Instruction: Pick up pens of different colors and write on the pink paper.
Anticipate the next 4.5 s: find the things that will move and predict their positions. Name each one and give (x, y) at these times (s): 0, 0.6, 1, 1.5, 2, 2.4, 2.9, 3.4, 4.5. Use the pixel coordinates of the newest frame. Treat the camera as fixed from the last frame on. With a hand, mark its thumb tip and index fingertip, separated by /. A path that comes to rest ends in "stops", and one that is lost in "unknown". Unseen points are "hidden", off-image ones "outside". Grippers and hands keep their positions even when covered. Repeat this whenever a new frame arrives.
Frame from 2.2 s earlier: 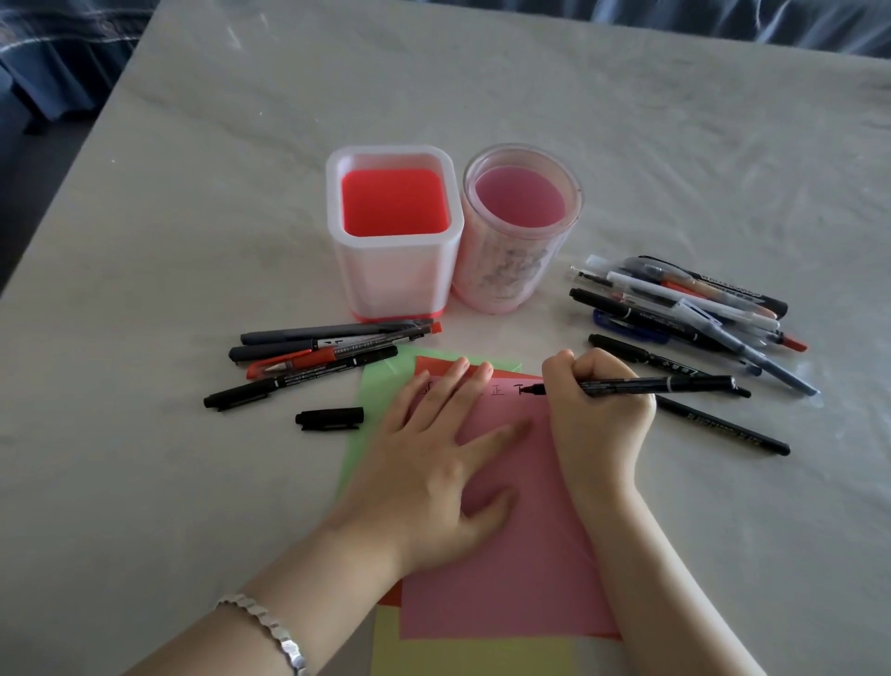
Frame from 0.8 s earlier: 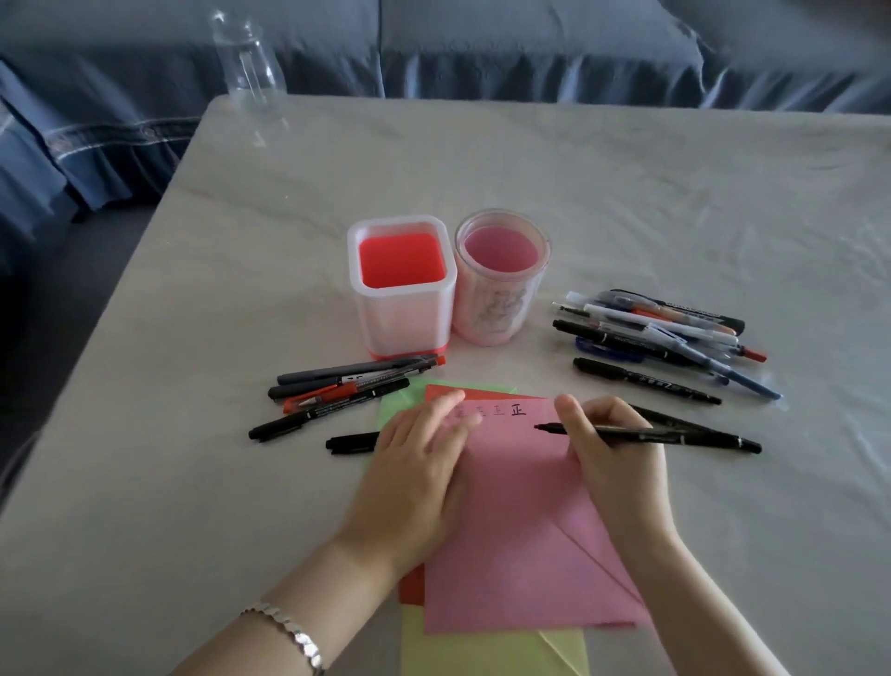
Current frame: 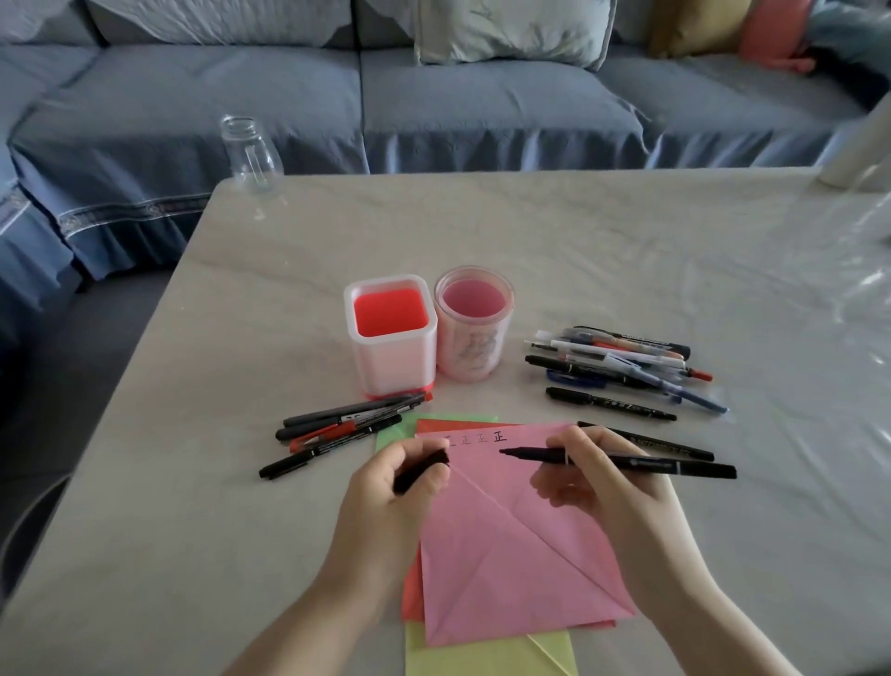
black twin-tip marker: (620, 463) (578, 459) (582, 431) (393, 397) (387, 473) (387, 473) (387, 473) (376, 452) (356, 442)
black marker cap: (420, 471) (477, 476) (524, 463) (390, 454) (308, 448) stops
black Plant Carbon Black pen: (647, 442) (647, 442) (647, 442) (637, 438) (557, 434) (524, 445) (537, 480) (621, 465) (675, 459)
left hand: (441, 462)/(451, 443) (514, 472)/(510, 477) (526, 462)/(496, 509) (367, 424)/(364, 420) (468, 447)/(463, 390) (478, 454)/(472, 468) (511, 519)/(513, 502) (359, 492)/(351, 485) (519, 515)/(516, 463)
right hand: (558, 429)/(541, 452) (557, 404)/(508, 468) (525, 407)/(535, 461) (623, 438)/(602, 411) (536, 441)/(532, 428) (540, 425)/(546, 431) (483, 451)/(521, 497) (565, 427)/(595, 474) (628, 409)/(613, 439)

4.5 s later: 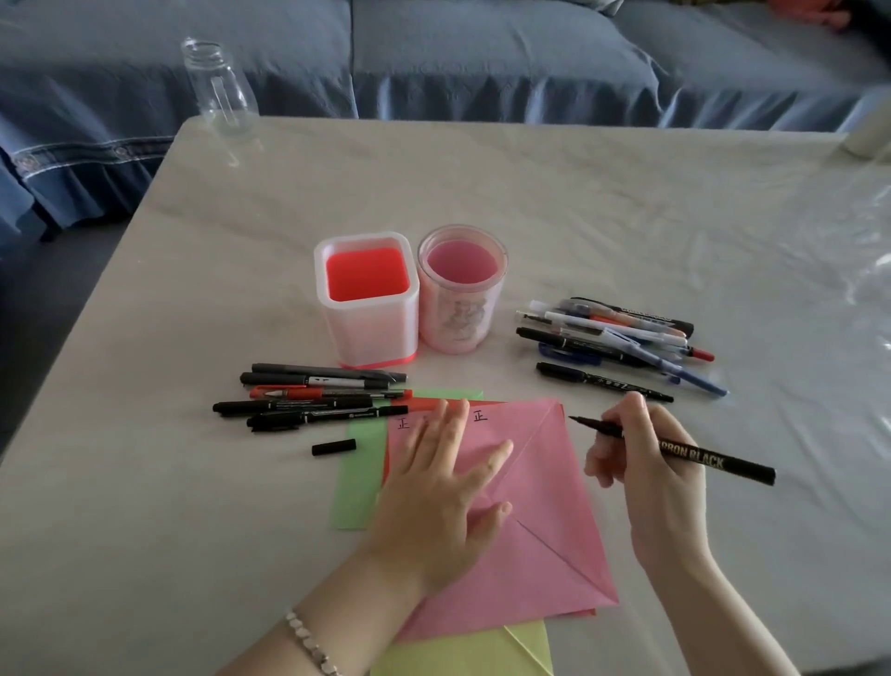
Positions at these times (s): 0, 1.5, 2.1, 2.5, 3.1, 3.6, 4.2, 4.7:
black Plant Carbon Black pen: (672, 449) (569, 401) (572, 402) (574, 401) (569, 400) (569, 403) (600, 407) (596, 430)
left hand: (499, 498)/(500, 442) (499, 505)/(498, 457) (498, 505)/(499, 458) (500, 504)/(498, 457) (500, 505)/(499, 458) (500, 506)/(500, 456) (497, 505)/(498, 458) (358, 442)/(372, 412)
right hand: (625, 392)/(606, 424) (520, 381)/(531, 416) (524, 382)/(537, 416) (525, 387)/(541, 419) (519, 386)/(536, 419) (517, 390)/(537, 425) (546, 384)/(550, 420) (534, 395)/(539, 432)

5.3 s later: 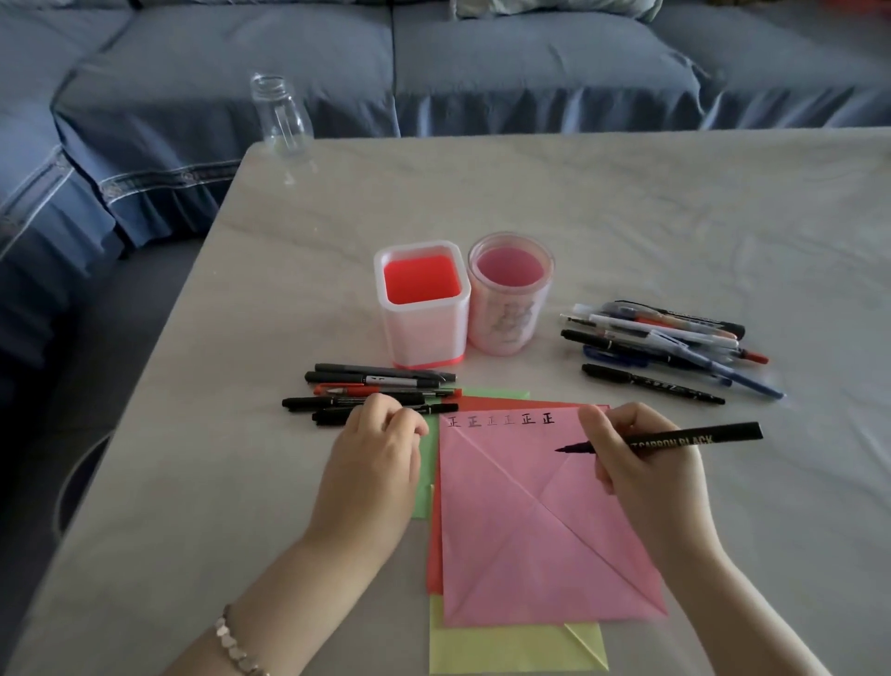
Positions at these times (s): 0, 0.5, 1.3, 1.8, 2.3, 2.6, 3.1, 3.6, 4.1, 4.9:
black Plant Carbon Black pen: (661, 440) (662, 449) (672, 446) (642, 454) (624, 452) (466, 415) (381, 376) stops
small black pen cap: hidden (390, 453) (502, 445) (520, 460) hidden hidden hidden hidden hidden hidden
black twin-tip marker: (638, 353) (638, 353) (638, 353) (638, 353) (638, 353) (621, 346) (618, 368) (588, 445) (650, 435) (728, 431)
left hand: (403, 446)/(415, 435) (402, 443)/(408, 454) (518, 453)/(519, 437) (565, 456)/(582, 460) (566, 456)/(540, 477) (428, 432)/(436, 420) (337, 390)/(342, 371) (545, 446)/(540, 442) (598, 465)/(602, 458) (514, 465)/(529, 425)
right hand: (583, 405)/(596, 445) (582, 408)/(593, 448) (649, 386)/(613, 448) (607, 395)/(580, 457) (578, 417)/(555, 446) (620, 345)/(607, 323) (600, 373)/(596, 357) (554, 441)/(569, 431) (564, 396)/(624, 452) (679, 389)/(646, 390)

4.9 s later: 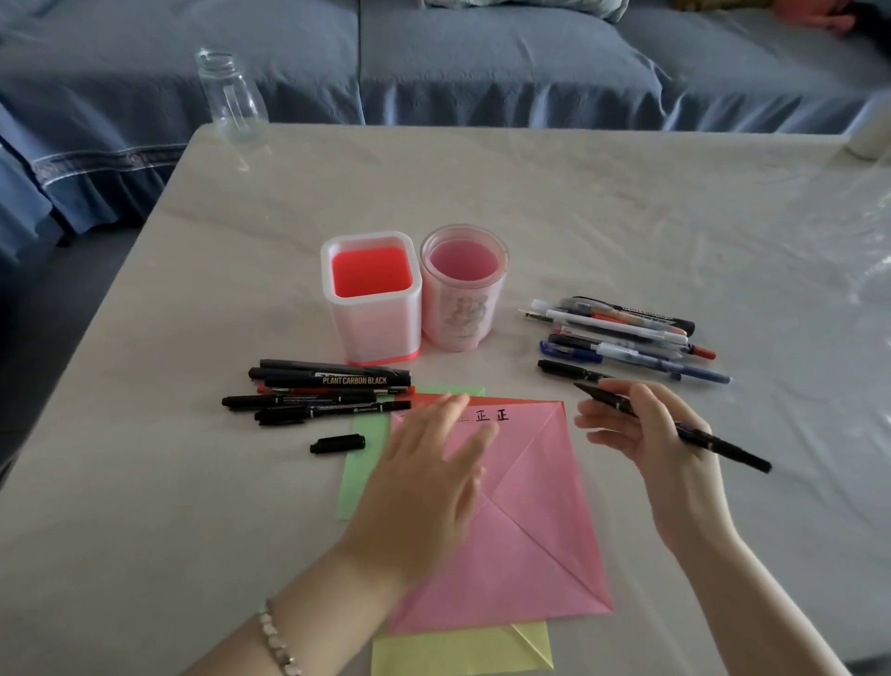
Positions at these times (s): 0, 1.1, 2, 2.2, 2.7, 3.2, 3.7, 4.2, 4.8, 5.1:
black twin-tip marker: (674, 426) (594, 397) (594, 397) (595, 397) (596, 397) (591, 398) (623, 403) (620, 440) (601, 470) (617, 474)
black marker cap: (337, 445) (337, 445) (337, 445) (337, 445) (337, 445) (337, 445) (337, 445) (364, 450) (409, 460) (438, 463)
left hand: (464, 464)/(481, 423) (514, 482)/(520, 442) (512, 483)/(518, 443) (512, 483)/(518, 442) (513, 482)/(520, 441) (513, 482)/(521, 441) (511, 482)/(519, 446) (362, 445)/(373, 423) (422, 453)/(434, 451) (453, 471)/(465, 453)
right hand: (626, 386)/(595, 387) (544, 381)/(554, 414) (545, 381)/(555, 415) (545, 386)/(560, 418) (545, 384)/(557, 417) (539, 389)/(553, 419) (570, 377)/(568, 410) (548, 405)/(562, 449) (553, 406)/(526, 451) (629, 416)/(529, 436)

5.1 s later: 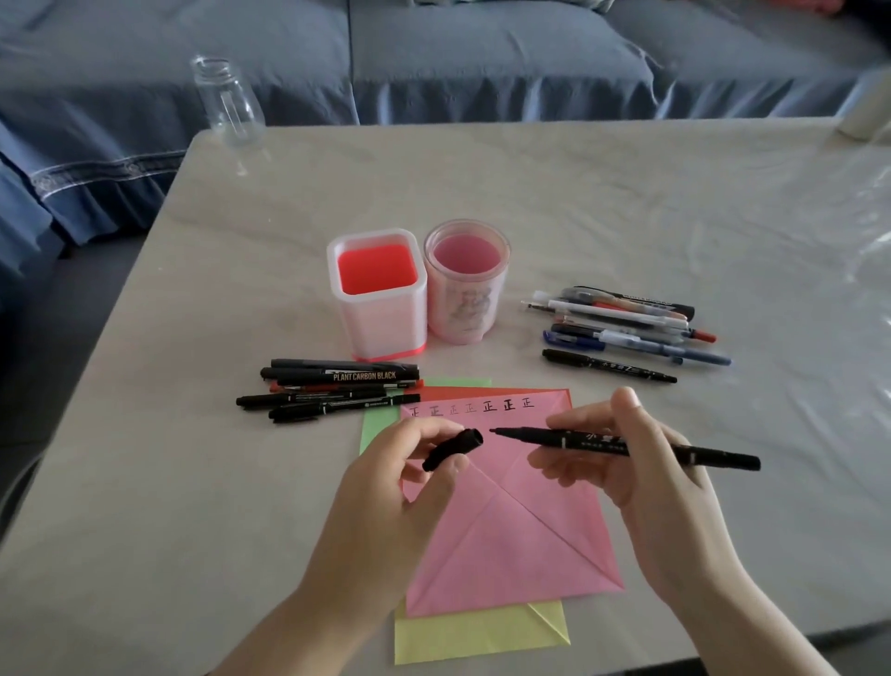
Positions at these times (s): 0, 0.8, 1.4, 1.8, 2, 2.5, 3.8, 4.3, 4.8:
black twin-tip marker: (626, 446) (639, 463) (452, 420) (371, 353) (361, 359) stops
black marker cap: (452, 449) (525, 475) (402, 437) (332, 359) (330, 362) (313, 359) stops
blue-grey pen: (661, 348) (661, 348) (643, 344) (621, 353) (595, 400) (529, 390) (665, 429) (648, 382) (614, 388)
translucent pen cap: hidden hidden hidden (580, 342) (533, 383) (456, 427) hidden (363, 417) (363, 417)
left hand: (467, 456)/(479, 439) (584, 472)/(563, 494) (430, 432)/(436, 434) (337, 368)/(336, 360) (331, 376)/(330, 357) (472, 425)/(490, 414) (430, 449)/(449, 406) (552, 462)/(559, 405) (544, 466)/(545, 430)
right hand: (635, 391)/(540, 418) (612, 422)/(579, 478) (637, 346)/(631, 325) (599, 357)/(602, 354) (550, 400)/(546, 384) (529, 413)/(529, 404) (616, 392)/(608, 423) (590, 353)/(602, 390) (569, 368)/(580, 398)

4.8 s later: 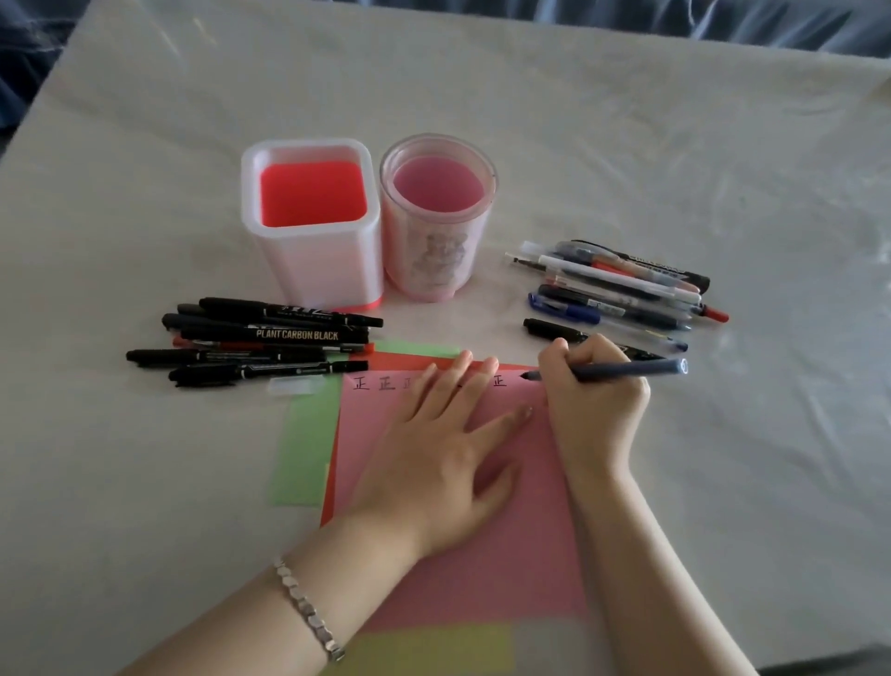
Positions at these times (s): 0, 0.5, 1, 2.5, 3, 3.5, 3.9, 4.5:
blue-grey pen: (607, 371) (606, 369) (610, 370) (619, 373) (627, 397) (576, 437) (579, 461) (603, 494)
translucent pen cap: (295, 386) (295, 386) (295, 386) (295, 386) (295, 386) (311, 397) (329, 409) (384, 458)
left hand: (512, 458)/(518, 412) (512, 459)/(518, 413) (512, 461)/(518, 414) (510, 460)/(519, 414) (454, 427)/(477, 402) (297, 414)/(290, 393) (346, 407)/(360, 409) (445, 463)/(435, 409)
right hand: (557, 343)/(565, 381) (555, 343)/(563, 381) (558, 346)/(564, 383) (567, 360)/(577, 387) (562, 350)/(568, 385) (479, 401)/(506, 438) (523, 396)/(496, 436) (609, 431)/(495, 443)

